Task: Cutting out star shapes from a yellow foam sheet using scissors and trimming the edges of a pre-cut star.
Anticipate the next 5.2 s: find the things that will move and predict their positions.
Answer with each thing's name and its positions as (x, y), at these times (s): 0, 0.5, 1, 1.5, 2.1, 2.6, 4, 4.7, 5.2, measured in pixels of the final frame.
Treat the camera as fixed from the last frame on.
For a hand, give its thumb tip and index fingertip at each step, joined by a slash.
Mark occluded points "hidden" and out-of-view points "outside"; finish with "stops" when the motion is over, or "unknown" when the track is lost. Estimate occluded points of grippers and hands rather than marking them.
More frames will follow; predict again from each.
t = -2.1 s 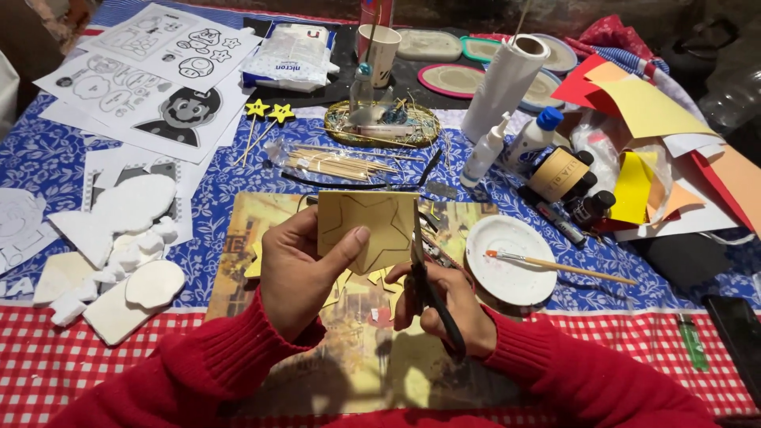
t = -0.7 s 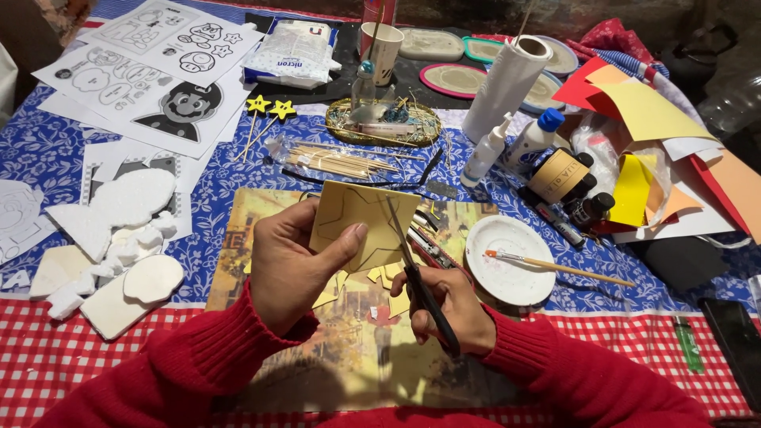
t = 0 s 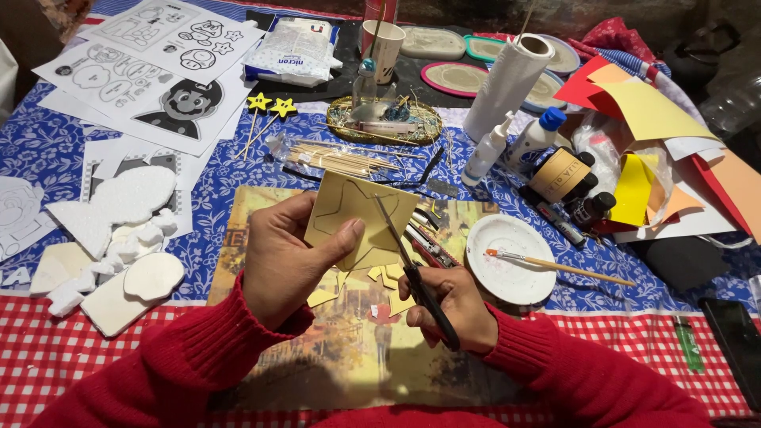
yellow foam piece with star outline: (361, 221) (363, 221) (364, 222) (372, 230) (386, 246) (390, 254) (390, 256) (372, 242) (377, 251)
black-handled scissors: (411, 271) (412, 271) (413, 273) (416, 274) (418, 290) (418, 301) (416, 304) (423, 282) (427, 278)
left hand: (358, 225)/(360, 204) (359, 225)/(361, 204) (359, 228)/(363, 207) (369, 235)/(372, 216) (382, 251)/(386, 231) (386, 261)/(390, 242) (385, 261)/(389, 242) (370, 244)/(376, 226) (379, 254)/(385, 236)
right hand: (410, 314)/(405, 300) (403, 313)/(407, 302) (412, 313)/(407, 312) (413, 315)/(407, 314) (405, 325)/(402, 328) (399, 325)/(386, 312) (393, 310)/(389, 315) (405, 321)/(401, 317) (407, 315)/(409, 316)

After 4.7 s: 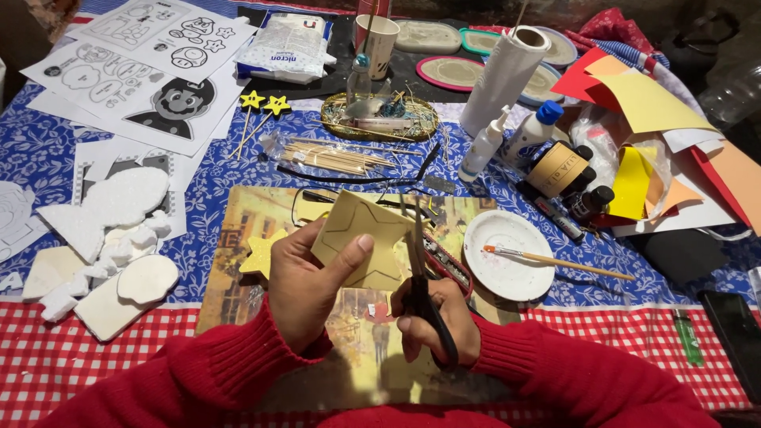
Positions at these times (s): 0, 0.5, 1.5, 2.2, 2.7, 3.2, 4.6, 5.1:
yellow foam piece with star outline: (367, 240) (372, 250) (360, 233) (349, 223) (353, 225) (353, 225) (370, 245) (369, 245)
left hand: (364, 243)/(371, 224) (374, 253)/(380, 234) (359, 237)/(363, 223) (345, 223)/(346, 204) (350, 228)/(352, 210) (349, 227)/(352, 209) (367, 245)/(370, 229) (366, 245)/(368, 228)

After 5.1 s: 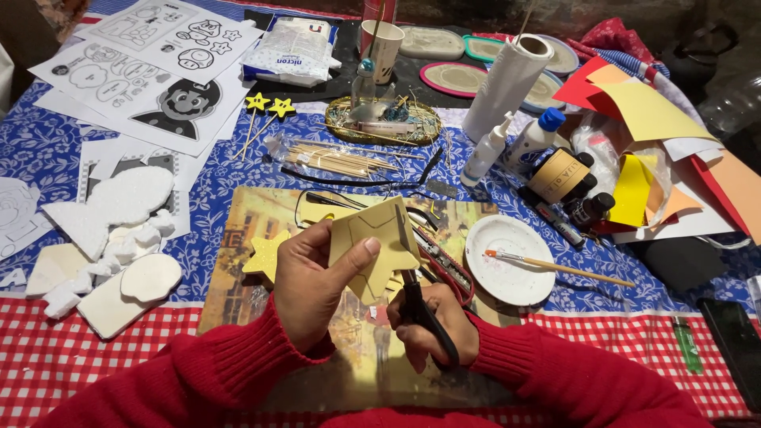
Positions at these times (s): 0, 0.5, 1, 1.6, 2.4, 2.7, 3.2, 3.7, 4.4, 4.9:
yellow foam piece with star outline: (375, 246) (369, 247) (381, 249) (390, 255) (379, 247) (385, 255) (389, 259) (377, 247) (371, 236) (364, 227)
black-handled scissors: (413, 287) (411, 287) (416, 286) (421, 297) (423, 287) (425, 287) (431, 283) (427, 277) (424, 277) (418, 282)
left hand: (373, 246)/(374, 230) (369, 245)/(373, 223) (376, 251)/(381, 236) (384, 257)/(387, 249) (373, 250)/(379, 229) (381, 256)/(387, 241) (384, 260)/(391, 247) (373, 247)/(377, 234) (382, 255)/(380, 226) (372, 242)/(375, 214)
right hand: (404, 329)/(401, 330) (406, 329)/(401, 329) (406, 326)/(403, 329) (408, 321)/(390, 316) (405, 319)/(402, 320) (410, 321)/(401, 319) (412, 308)/(407, 307) (411, 314)/(409, 295) (408, 314)/(407, 308) (407, 323)/(406, 316)

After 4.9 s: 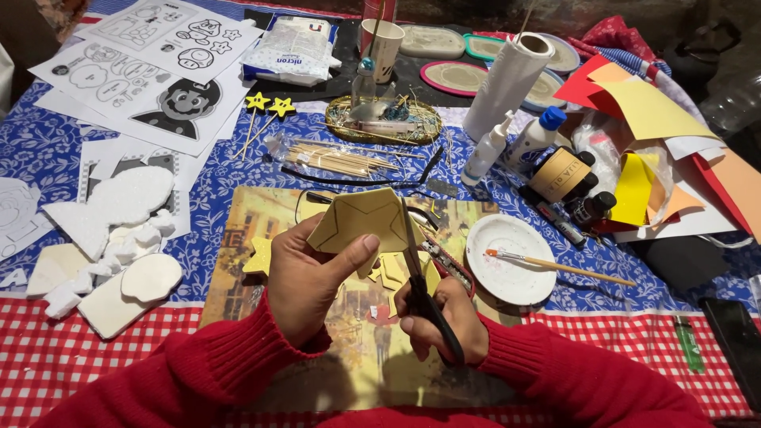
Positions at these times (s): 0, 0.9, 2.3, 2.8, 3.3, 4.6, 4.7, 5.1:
yellow foam piece with star outline: (363, 226) (359, 217) (370, 234) (378, 241) (378, 241) (397, 257) (397, 258) (383, 243)
left hand: (370, 241)/(373, 213) (360, 233)/(363, 210) (369, 243)/(376, 219) (375, 253)/(383, 232) (377, 253)/(386, 233) (395, 273)/(403, 271) (396, 274)/(404, 272) (382, 254)/(390, 247)

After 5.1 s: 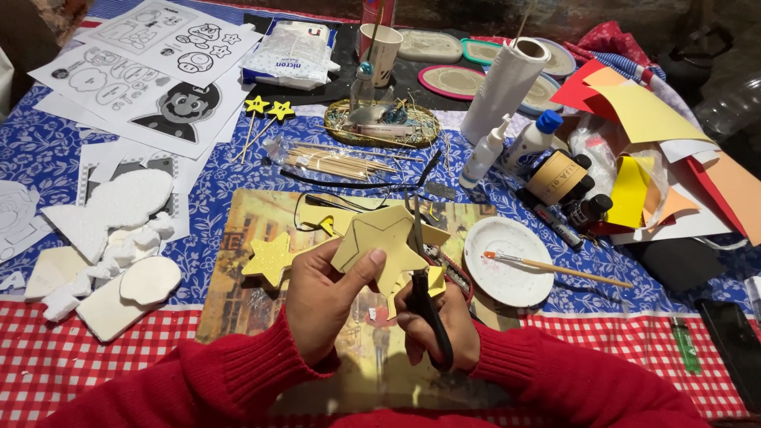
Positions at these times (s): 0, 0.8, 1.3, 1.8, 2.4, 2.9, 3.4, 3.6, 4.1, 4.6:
yellow foam piece with star outline: (380, 246) (381, 249) (364, 223) (358, 221) (352, 217) (352, 216) (358, 224) (359, 224) (370, 234) (372, 240)
left hand: (380, 256)/(388, 250) (381, 260)/(389, 246) (351, 230)/(358, 217) (350, 222)/(347, 237) (341, 216)/(347, 215) (340, 217)/(348, 212) (347, 225)/(356, 214) (347, 224)/(355, 215) (358, 233)/(363, 236) (361, 239)/(365, 243)

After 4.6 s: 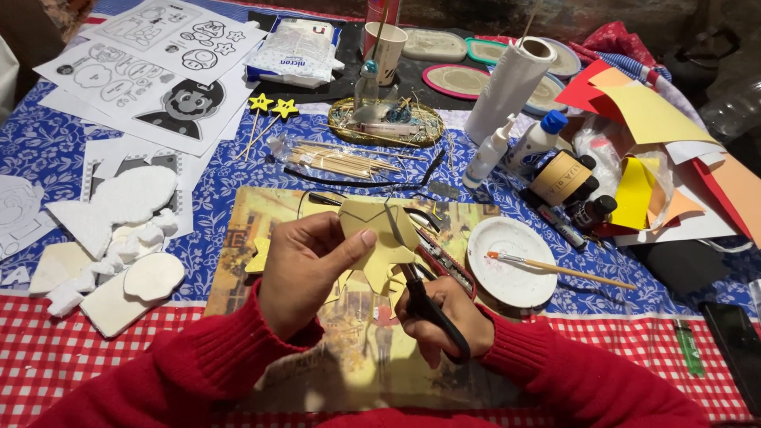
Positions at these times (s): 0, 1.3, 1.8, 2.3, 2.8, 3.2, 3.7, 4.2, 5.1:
yellow foam piece with star outline: (378, 239) (389, 246) (396, 253) (376, 240) (379, 246) (364, 225) stops
left hand: (367, 237)/(371, 242) (380, 250)/(386, 247) (385, 256)/(396, 244) (370, 241)/(377, 230) (377, 248)/(383, 242) (358, 231)/(359, 230) (356, 223)/(354, 208) stops

